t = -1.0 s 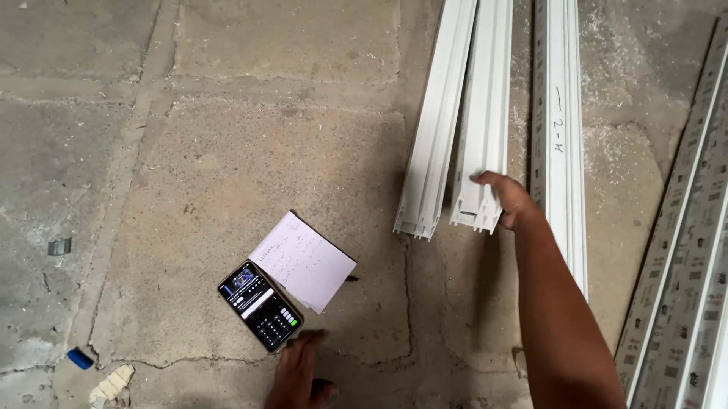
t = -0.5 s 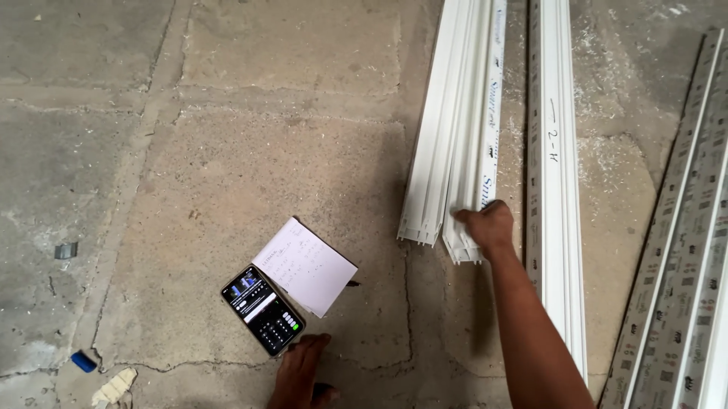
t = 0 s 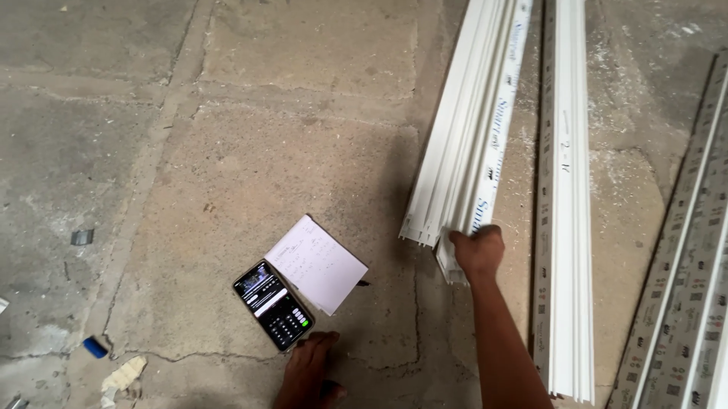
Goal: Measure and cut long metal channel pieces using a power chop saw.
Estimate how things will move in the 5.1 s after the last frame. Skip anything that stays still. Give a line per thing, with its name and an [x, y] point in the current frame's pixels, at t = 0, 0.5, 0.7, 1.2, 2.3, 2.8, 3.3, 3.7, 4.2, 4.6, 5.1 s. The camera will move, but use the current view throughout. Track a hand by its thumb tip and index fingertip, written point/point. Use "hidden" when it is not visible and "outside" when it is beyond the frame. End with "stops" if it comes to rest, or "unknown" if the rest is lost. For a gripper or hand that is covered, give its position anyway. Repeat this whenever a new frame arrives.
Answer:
short white channel with printed film: [491, 139] [460, 115] [441, 123] [448, 131] [533, 213] [526, 214] [520, 200] [534, 189] [547, 197] [566, 219] [566, 219]
short white ribbed channel: [446, 123] [446, 123] [432, 130] [437, 135] [522, 217] [514, 218] [510, 204] [523, 192] [534, 201] [551, 220] [551, 220]
left hand: [343, 396]/[337, 331] [343, 389]/[336, 329] [341, 389]/[333, 330] [340, 386]/[332, 328] [346, 380]/[342, 328] [344, 386]/[341, 332] [344, 387]/[342, 331] [343, 388]/[341, 329] [345, 380]/[341, 324] [348, 369]/[341, 318] outside
right hand: [453, 235]/[476, 237] [427, 214]/[465, 187] [399, 199]/[435, 178] [419, 200]/[485, 179] [479, 258]/[530, 247] [498, 269]/[518, 274] [456, 282]/[527, 279] [473, 250]/[542, 243] [513, 265]/[569, 263] outside outside

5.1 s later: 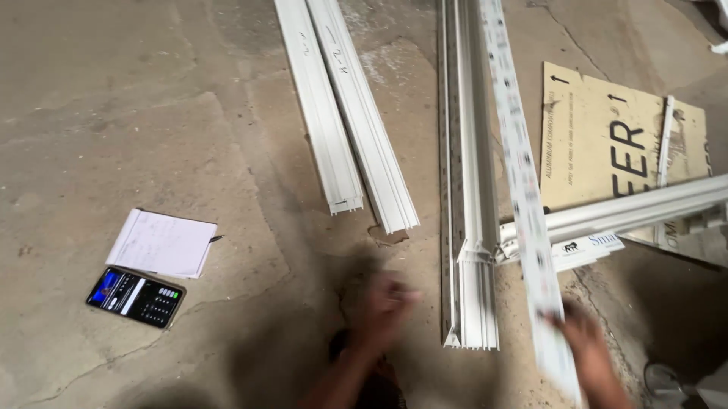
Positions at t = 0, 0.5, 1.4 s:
long white mitred channel: [524, 193] [400, 192] [218, 218]
left hand: [413, 296]/[400, 282] [432, 303]/[436, 309] [292, 300]/[271, 292]
right hand: [543, 315]/[552, 302] [472, 371]/[461, 343] [331, 287]/[340, 272]

